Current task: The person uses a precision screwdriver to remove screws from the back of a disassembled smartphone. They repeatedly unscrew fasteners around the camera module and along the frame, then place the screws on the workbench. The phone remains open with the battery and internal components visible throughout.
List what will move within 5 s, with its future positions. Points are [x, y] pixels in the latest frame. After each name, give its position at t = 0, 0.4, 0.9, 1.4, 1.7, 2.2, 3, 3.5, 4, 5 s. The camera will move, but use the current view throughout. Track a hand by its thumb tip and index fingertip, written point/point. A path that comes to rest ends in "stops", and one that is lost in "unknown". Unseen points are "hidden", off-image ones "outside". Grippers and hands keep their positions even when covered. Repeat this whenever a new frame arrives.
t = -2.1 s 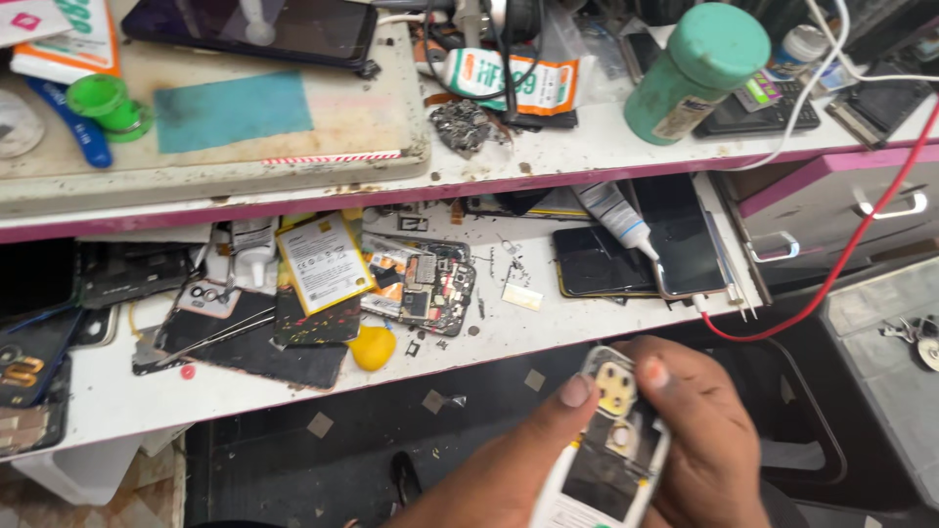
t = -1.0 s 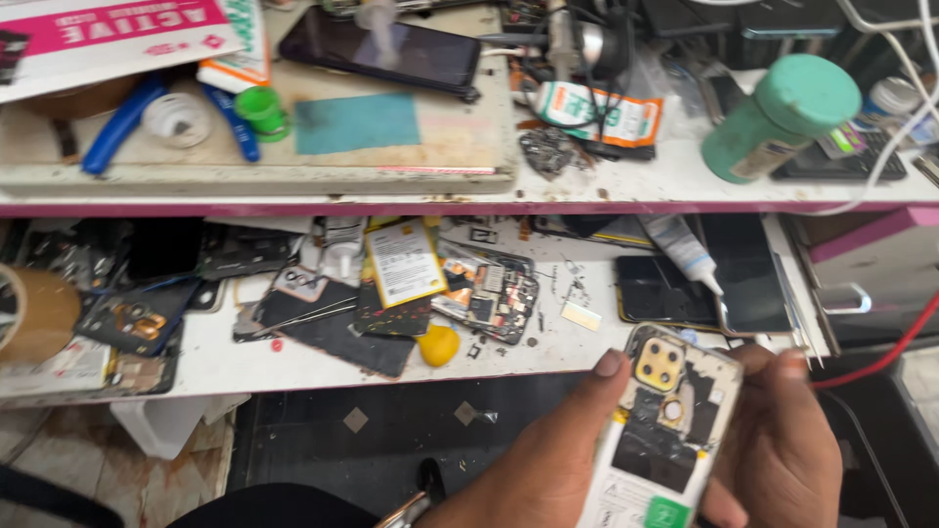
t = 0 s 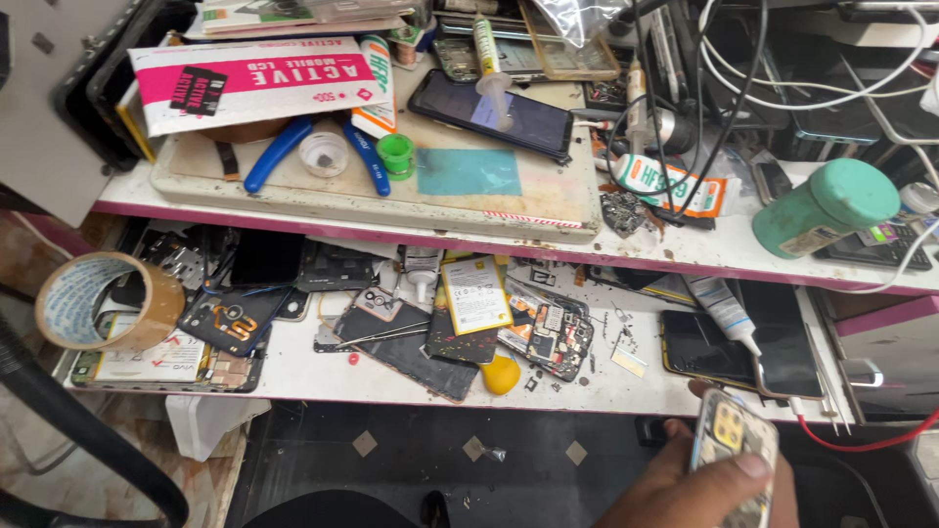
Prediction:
opened smartphone with gold camera module: [731, 481] [745, 505] [754, 526] [617, 435] [607, 423] [590, 436] [574, 437] [579, 426] [574, 422] [552, 378]
black smartphone with red charging cable: [778, 337] [778, 337] [778, 337] [853, 409] [841, 398] [839, 407] [818, 395] stops
white pull-out desk tray: [448, 326] [449, 331] [460, 383] stops
left hand: [738, 455]/[748, 434] [749, 483]/[730, 442] [742, 487]/[750, 487] [604, 362]/[646, 391] [588, 339]/[619, 363] [575, 355]/[597, 378] [564, 357]/[588, 379] [561, 349]/[594, 370] [556, 349]/[587, 371] [517, 308]/[566, 318]
right hand: [771, 464]/[716, 400] [679, 432]/[688, 395] [740, 471]/[737, 435] [744, 363]/[755, 346] [829, 411]/[842, 360] [777, 438]/[796, 358] [762, 394]/[785, 377] [691, 328]/[690, 305] [707, 328]/[697, 310] [809, 449]/[756, 442]

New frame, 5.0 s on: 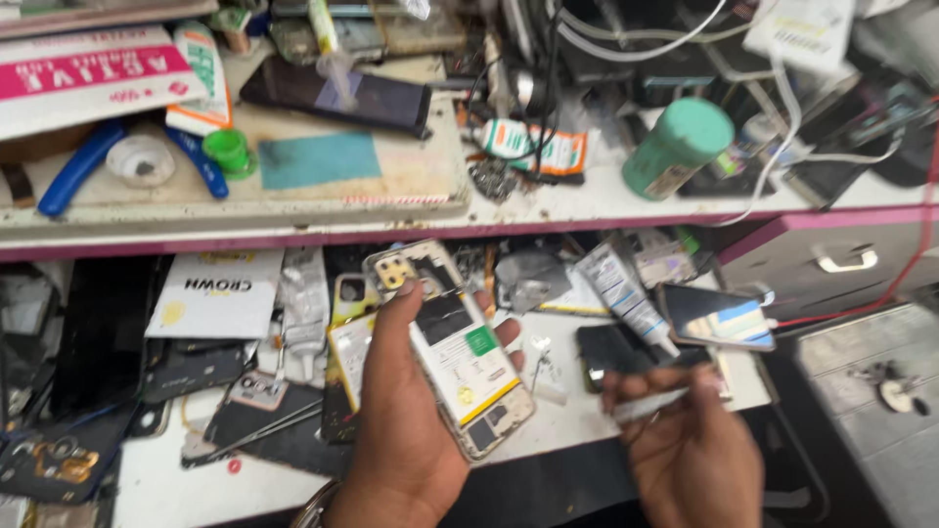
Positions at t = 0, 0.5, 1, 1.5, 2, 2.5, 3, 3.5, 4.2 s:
opened smartphone with gold camera module: [455, 352] [469, 366] [467, 367] [481, 369] [482, 373] [534, 399] [547, 409] [542, 402] [545, 409]
silver precision screwdriver with red cap: [657, 399] [618, 372] [614, 373] [617, 370] [623, 367] [693, 385] [691, 393] [690, 385] [695, 375]
left hand: [407, 289]/[463, 290] [421, 317]/[469, 312] [430, 310]/[461, 303] [458, 326]/[471, 308] [469, 339]/[472, 320] [568, 397]/[555, 328] [587, 404]/[590, 384] [578, 394]/[582, 393] [588, 416]/[585, 409]
right hand: [708, 368]/[664, 371] [642, 350]/[603, 362] [628, 352]/[595, 363] [632, 346]/[598, 357] [648, 345]/[607, 354] [781, 382]/[704, 386] [779, 402]/[701, 403] [662, 394]/[688, 339] [649, 381]/[792, 333]

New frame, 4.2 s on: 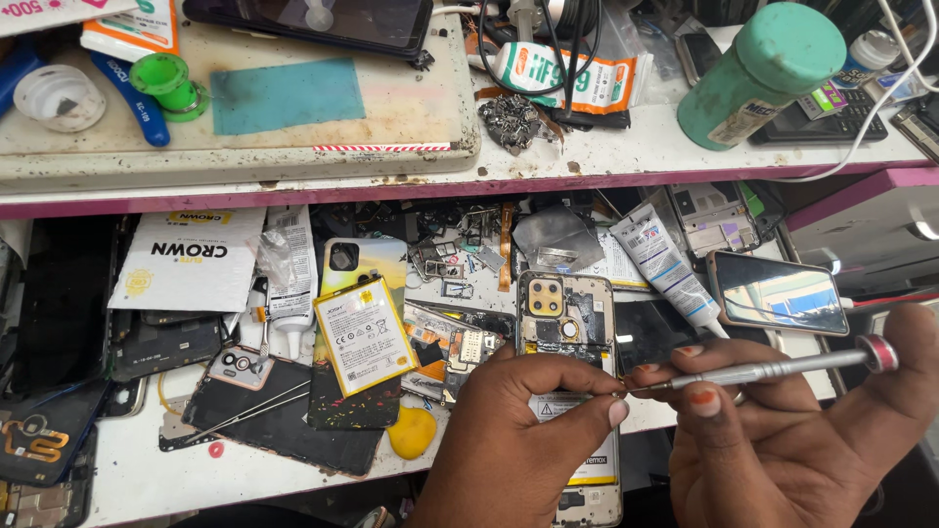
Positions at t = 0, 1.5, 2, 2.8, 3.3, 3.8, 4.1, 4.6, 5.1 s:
opened smartphone with gold camera module: [569, 399] [570, 404] [567, 406] [601, 406] [606, 409] [590, 412] [574, 412] stops
silver precision screwdriver with red cap: [763, 371] [760, 368] [748, 368] [781, 375] [739, 379] [701, 393] [689, 384] [686, 384] [670, 382]
left hand: [621, 412]/[617, 401] [620, 401]/[622, 398] [614, 399]/[620, 403] [622, 452]/[619, 471] [631, 471]/[621, 481] [611, 457]/[612, 461] [594, 450]/[591, 448] [598, 458]/[595, 453] [593, 452]/[592, 450]
right hand: [702, 377]/[905, 325] [709, 377]/[890, 316] [680, 380]/[873, 306] [710, 372]/outside [681, 380]/[874, 354] [671, 387]/[780, 364] [664, 385]/[743, 359] [651, 389]/[731, 354] [641, 386]/[709, 343]

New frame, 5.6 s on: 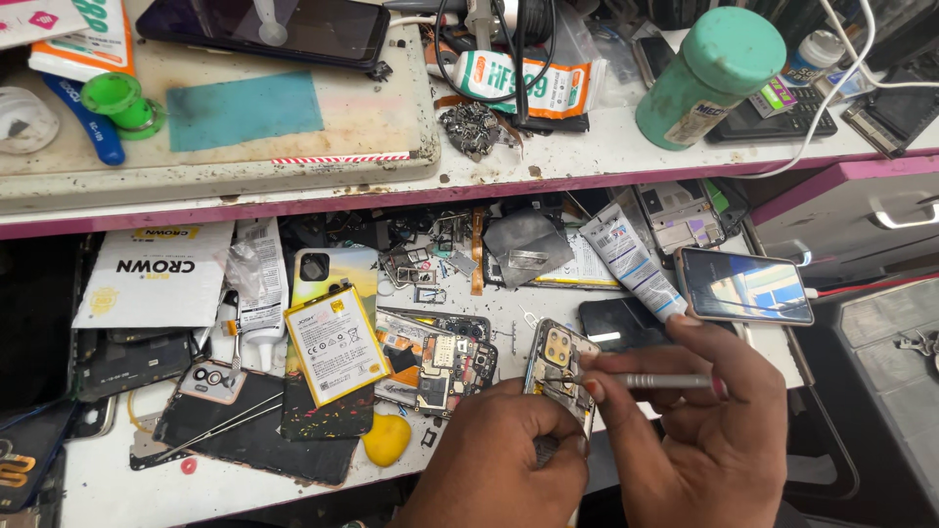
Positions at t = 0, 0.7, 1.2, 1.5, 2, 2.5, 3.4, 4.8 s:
opened smartphone with gold camera module: [555, 414] [537, 408] [536, 411] [535, 411] [539, 411] [543, 411] [534, 404] [545, 398]
silver precision screwdriver with red cap: [643, 381] [929, 351] [837, 343] [822, 349] [820, 332] [814, 336] [706, 314] [864, 300]
left hand: [573, 452]/[570, 448] [558, 428]/[555, 430] [558, 431]/[554, 444] [554, 436]/[554, 449] [558, 436]/[555, 447] [560, 438]/[558, 449] [551, 421]/[556, 418] [569, 422]/[572, 424]
right hand: [603, 378]/[684, 326] [914, 325]/[921, 332] [853, 332]/[848, 288] [842, 331]/[837, 290] [836, 310]/[838, 266] [835, 314]/[836, 271] [706, 328]/[770, 243] [838, 309]/outside

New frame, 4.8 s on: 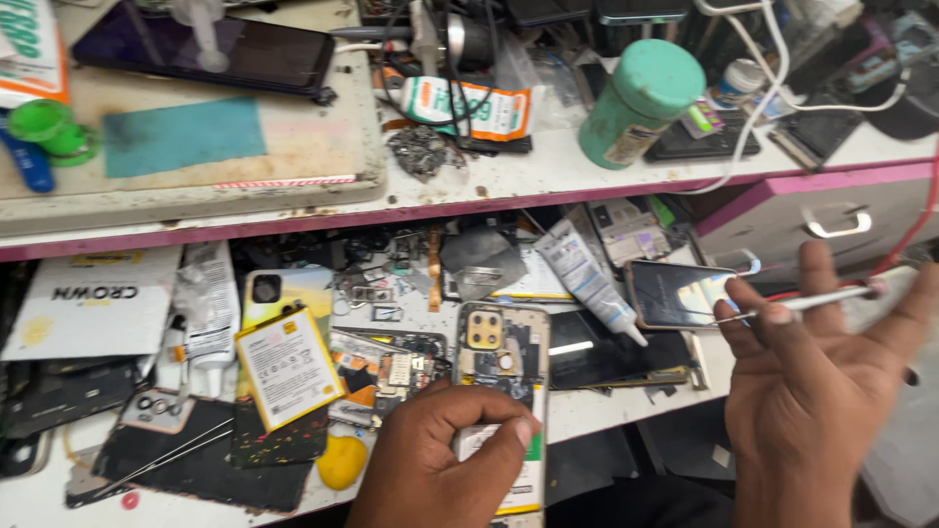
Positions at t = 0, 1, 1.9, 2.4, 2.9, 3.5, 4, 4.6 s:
silver precision screwdriver with red cap: [792, 305] [661, 354] [652, 365] [697, 372] [663, 369] [598, 366] [598, 355] [590, 359]
left hand: [522, 433]/[525, 435] [536, 432]/[539, 428] [540, 436]/[540, 435] [540, 440]/[539, 437] [536, 437]/[537, 436] [516, 421]/[511, 421] stops
right hand: [768, 314]/[912, 266] [641, 363]/[746, 283] [617, 360]/[737, 293] [640, 366]/[813, 333] [602, 354]/[751, 332] [589, 358]/[644, 326] [581, 361]/[631, 324] [581, 356]/[628, 313]

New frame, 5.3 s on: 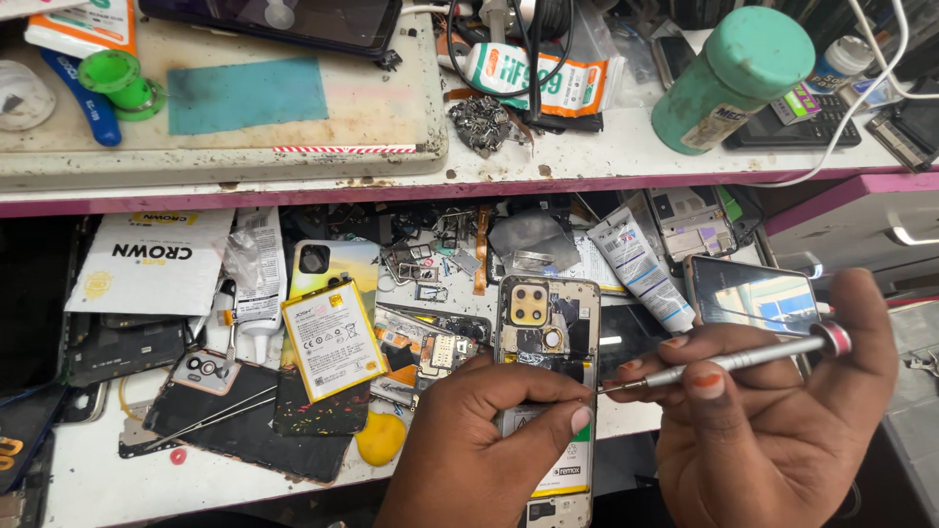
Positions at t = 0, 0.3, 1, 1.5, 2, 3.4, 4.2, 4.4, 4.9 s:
opened smartphone with gold camera module: [546, 399] [547, 400] [545, 402] [549, 408] [549, 408] [530, 402] [520, 380] [517, 377] [511, 370]
silver precision screwdriver with red cap: [726, 364] [717, 367] [690, 382] [704, 388] [688, 384] [646, 375] [606, 364] [595, 362] [590, 363]
left hand: [585, 419]/[584, 402] [582, 418]/[584, 399] [586, 431]/[580, 404] [595, 447]/[580, 416] [595, 449]/[579, 421] [572, 441]/[556, 430] [537, 421]/[541, 414] unknown
right hand: [711, 368]/[856, 288] [700, 360]/[828, 297] [640, 394]/[839, 296] [655, 395]/[841, 333] [642, 397]/[800, 332] [627, 372]/[673, 345] [585, 359]/[629, 328] [577, 359]/[625, 320] [577, 361]/[618, 320]

